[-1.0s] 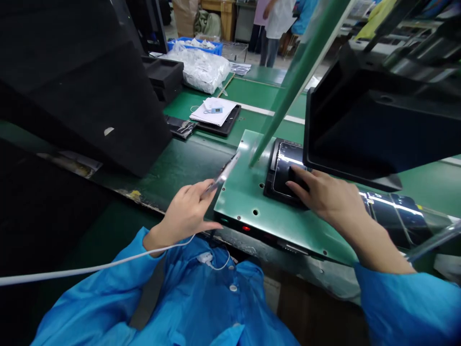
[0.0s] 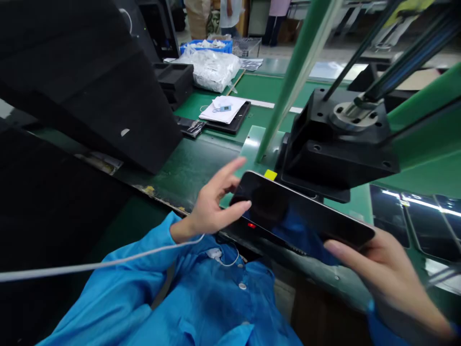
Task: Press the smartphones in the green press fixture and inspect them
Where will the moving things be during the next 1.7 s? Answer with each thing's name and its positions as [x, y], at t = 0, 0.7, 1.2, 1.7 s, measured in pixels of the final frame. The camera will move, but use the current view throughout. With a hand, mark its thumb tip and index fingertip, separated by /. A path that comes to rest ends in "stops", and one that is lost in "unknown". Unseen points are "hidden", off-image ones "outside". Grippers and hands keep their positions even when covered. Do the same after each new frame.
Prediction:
black smartphone with yellow tab: [303, 217] [297, 220] [306, 218] [320, 222]
right hand: [315, 236]/[314, 233] [321, 234]/[328, 242] [322, 230]/[321, 222] [351, 221]/[343, 219]

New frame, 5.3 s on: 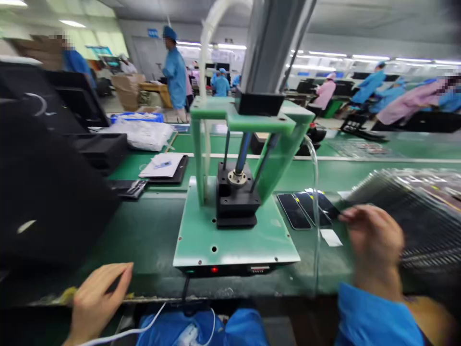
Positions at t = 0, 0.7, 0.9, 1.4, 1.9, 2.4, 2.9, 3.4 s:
black smartphone with yellow tab: [294, 211] [287, 209] [293, 205] [302, 201] [295, 203] [297, 203] [291, 205] [282, 195]
left hand: [137, 276]/[138, 276] [170, 264]/[168, 261] stops
right hand: [343, 210]/[334, 209] [288, 215]/[293, 204] [298, 207]/[297, 202] [312, 206]/[302, 205] [307, 204]/[295, 204] [314, 207]/[297, 201] [305, 206]/[290, 200] [288, 192]/[280, 190]

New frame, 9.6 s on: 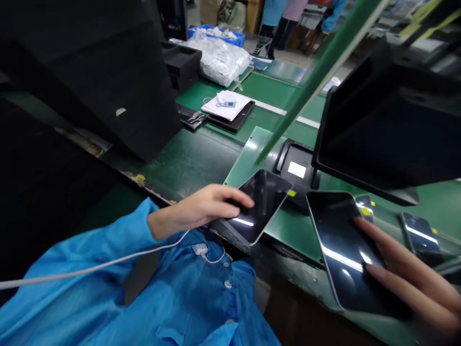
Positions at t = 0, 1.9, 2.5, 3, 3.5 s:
black smartphone with yellow tab: [258, 205] [292, 221] [299, 234] [304, 231] [309, 233]

